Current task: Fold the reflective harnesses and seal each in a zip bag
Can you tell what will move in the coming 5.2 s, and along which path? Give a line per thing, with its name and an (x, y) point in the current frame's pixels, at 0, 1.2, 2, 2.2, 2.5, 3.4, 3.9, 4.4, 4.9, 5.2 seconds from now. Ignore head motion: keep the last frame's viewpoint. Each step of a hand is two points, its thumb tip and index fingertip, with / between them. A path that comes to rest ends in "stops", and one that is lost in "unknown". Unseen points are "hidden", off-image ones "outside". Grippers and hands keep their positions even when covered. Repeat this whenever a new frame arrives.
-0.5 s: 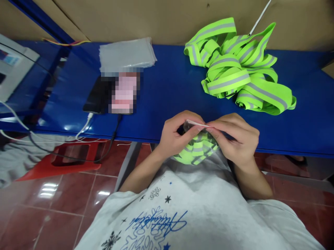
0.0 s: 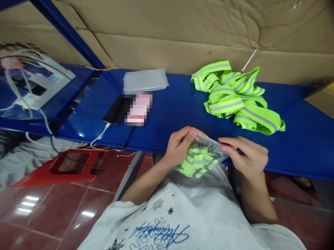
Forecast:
zip bag packed with a green harness: (200, 156) (179, 73) (247, 24) (298, 80) (288, 88) (301, 99) stops
clear zip bag: hidden hidden (145, 0) (186, 41) (190, 71) (196, 127) (187, 128) (190, 128) (178, 122) (181, 124)
green reflective harness with black buckle: (227, 104) (227, 104) (227, 104) (227, 104) (227, 104) (227, 104) (227, 104) (227, 104) (225, 101) (240, 96)
right hand: (221, 146)/(219, 142) (174, 72)/(176, 76) (255, 35)/(234, 50) (294, 64)/(297, 84) (289, 70)/(291, 91) (208, 131)/(211, 126) (207, 130)/(208, 132) (211, 129)/(205, 126) (227, 106)/(224, 99) (245, 86)/(245, 82)

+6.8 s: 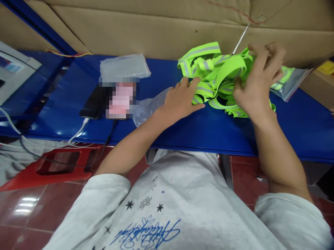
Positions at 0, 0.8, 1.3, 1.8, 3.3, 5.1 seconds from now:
green reflective harness with black buckle: (223, 80) (233, 74) (222, 77) (208, 76) hidden hidden
left hand: (201, 106)/(198, 84) (191, 95)/(207, 83) (195, 80)/(195, 74) unknown
right hand: (235, 83)/(250, 47) (256, 56)/(255, 50) (233, 76)/(245, 41) (213, 87)/(223, 54) unknown

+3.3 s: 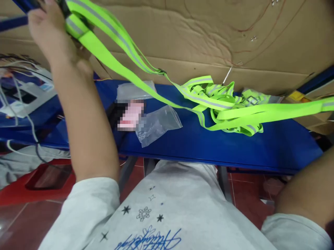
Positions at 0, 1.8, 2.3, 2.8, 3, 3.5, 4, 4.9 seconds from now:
green reflective harness with black buckle: hidden hidden hidden (206, 125) (206, 124) (207, 127) (213, 117) (210, 104)

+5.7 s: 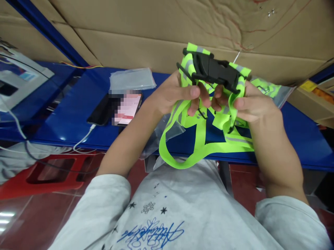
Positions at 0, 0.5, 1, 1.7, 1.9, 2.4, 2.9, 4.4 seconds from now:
green reflective harness with black buckle: (209, 104) (213, 106) (209, 109) (210, 93) (213, 96) (206, 104) (210, 105) (217, 101)
left hand: (203, 78)/(205, 97) (216, 82)/(219, 81) (215, 87)/(213, 74) (212, 78)/(221, 84) (220, 89)/(226, 87) (223, 87)/(230, 92) (221, 104)/(222, 94) (226, 118)/(235, 111)
right hand: (234, 108)/(216, 93) (234, 82)/(214, 84) (216, 94)/(208, 91) (228, 62)/(225, 31) (233, 72)/(232, 19) (227, 93)/(207, 78) (215, 101)/(214, 82) (234, 95)/(245, 76)

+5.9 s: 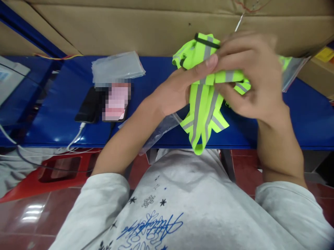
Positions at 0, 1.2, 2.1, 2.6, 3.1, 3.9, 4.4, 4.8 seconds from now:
green reflective harness with black buckle: (209, 83) (210, 89) (231, 59) (215, 80) (201, 68) (185, 60) (202, 69) (218, 64)
left hand: (214, 45)/(236, 62) (213, 51)/(227, 69) (228, 106)/(230, 92) (222, 89)/(226, 87) (211, 85)/(216, 68) (199, 56)/(208, 51) (219, 64)/(217, 42) (197, 102)/(190, 61)
right hand: (214, 89)/(213, 67) (227, 79)/(212, 62) (228, 62)/(239, 35) (229, 80)/(220, 51) (234, 68)/(230, 14) (195, 92)/(186, 67) (200, 84)/(208, 51) (210, 70)/(214, 53)

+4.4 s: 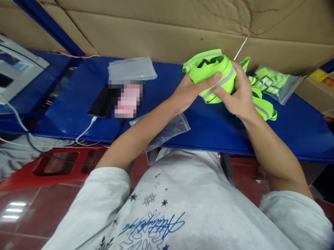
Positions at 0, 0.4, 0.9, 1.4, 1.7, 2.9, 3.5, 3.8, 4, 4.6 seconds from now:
clear zip bag: (165, 128) (165, 128) (178, 109) (178, 111) (180, 104) (189, 88) (187, 95) (194, 95) (202, 97) (198, 106)
green reflective harness with black buckle: (213, 78) (226, 75) (209, 100) (212, 116) (213, 106) (223, 80) (213, 96) (217, 102) (213, 103) (187, 111)
left hand: (229, 75)/(227, 57) (206, 105)/(202, 70) (188, 123)/(184, 85) (194, 128)/(207, 98) (199, 126)/(207, 89) (205, 106)/(206, 52) (208, 117)/(212, 77) (217, 117)/(224, 80) (225, 110)/(229, 75) (224, 92)/(236, 63)
right hand: (210, 90)/(219, 63) (219, 79)/(223, 66) (204, 100)/(202, 96) (203, 114)/(207, 113) (205, 104)/(209, 93) (216, 84)/(229, 67) (208, 84)/(210, 76) (233, 71)/(218, 66) (229, 69)/(217, 66) (206, 112)/(207, 109)

